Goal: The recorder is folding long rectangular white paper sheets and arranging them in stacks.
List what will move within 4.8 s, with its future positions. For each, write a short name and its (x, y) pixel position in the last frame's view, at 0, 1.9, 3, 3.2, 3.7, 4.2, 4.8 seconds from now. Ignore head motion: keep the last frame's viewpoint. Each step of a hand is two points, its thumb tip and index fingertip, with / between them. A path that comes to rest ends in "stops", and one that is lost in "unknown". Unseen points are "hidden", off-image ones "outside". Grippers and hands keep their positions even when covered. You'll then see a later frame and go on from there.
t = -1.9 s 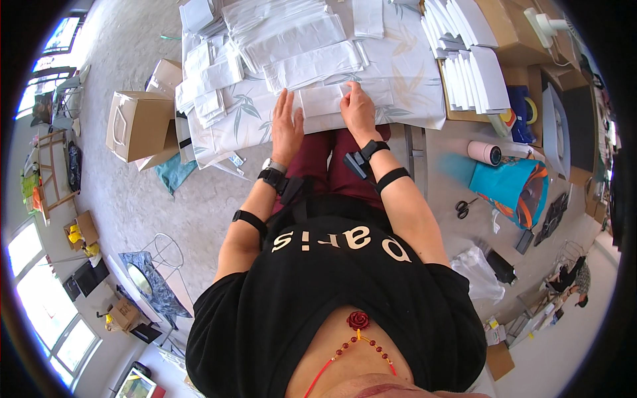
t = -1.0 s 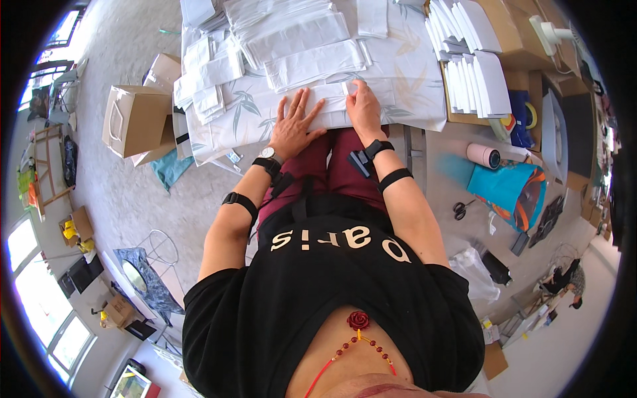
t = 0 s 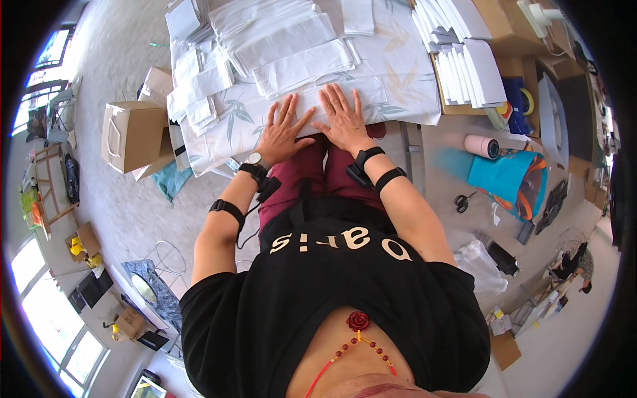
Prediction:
long white paper strip: (302, 66) (298, 66) (268, 119) (277, 117) (288, 112) (282, 119) (282, 116)
left hand: (313, 140)/(314, 108) (319, 55)/(316, 56) (291, 99)/(290, 99) (307, 102)/(306, 100) (294, 99)/(292, 99) (233, 132)/(224, 135) (264, 127)/(236, 113)
right hand: (313, 123)/(322, 90) (315, 125)/(320, 91) (314, 114)/(315, 95) (314, 110)/(318, 101) (322, 106)/(324, 104) (333, 108)/(338, 112) (341, 102)/(342, 110)

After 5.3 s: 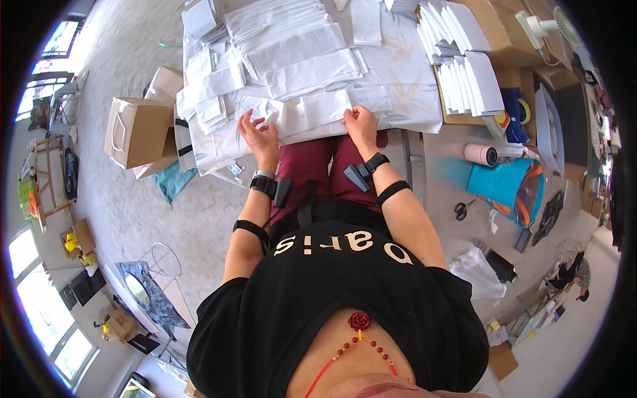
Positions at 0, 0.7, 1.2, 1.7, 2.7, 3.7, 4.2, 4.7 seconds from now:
folded white paper strip: (367, 99) (367, 99) (367, 99) (367, 99) (359, 101) (340, 96) (324, 103) (331, 106)
left hand: (271, 126)/(252, 110) (267, 119)/(250, 104) (264, 120)/(250, 105) (335, 107)/(338, 95) (347, 111)/(343, 92) (340, 108)/(337, 95) (317, 100)/(318, 103) (313, 103)/(311, 105)
right hand: (346, 109)/(346, 117) (344, 109)/(347, 115) (344, 109)/(347, 115) (343, 109)/(347, 114) (382, 103)/(387, 97) (337, 95)/(342, 84) (323, 111)/(328, 96) (347, 103)/(347, 96)

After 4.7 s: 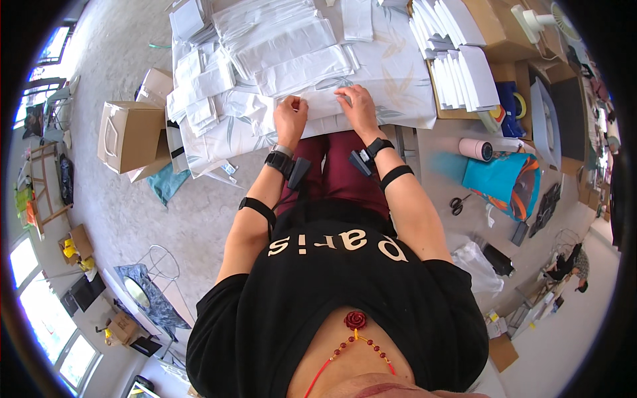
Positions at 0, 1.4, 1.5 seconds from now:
left hand: (304, 101)/(301, 103) (236, 110)/(226, 111) (235, 110)/(226, 112)
right hand: (338, 100)/(337, 92) (307, 112)/(303, 100) (306, 112)/(302, 100)

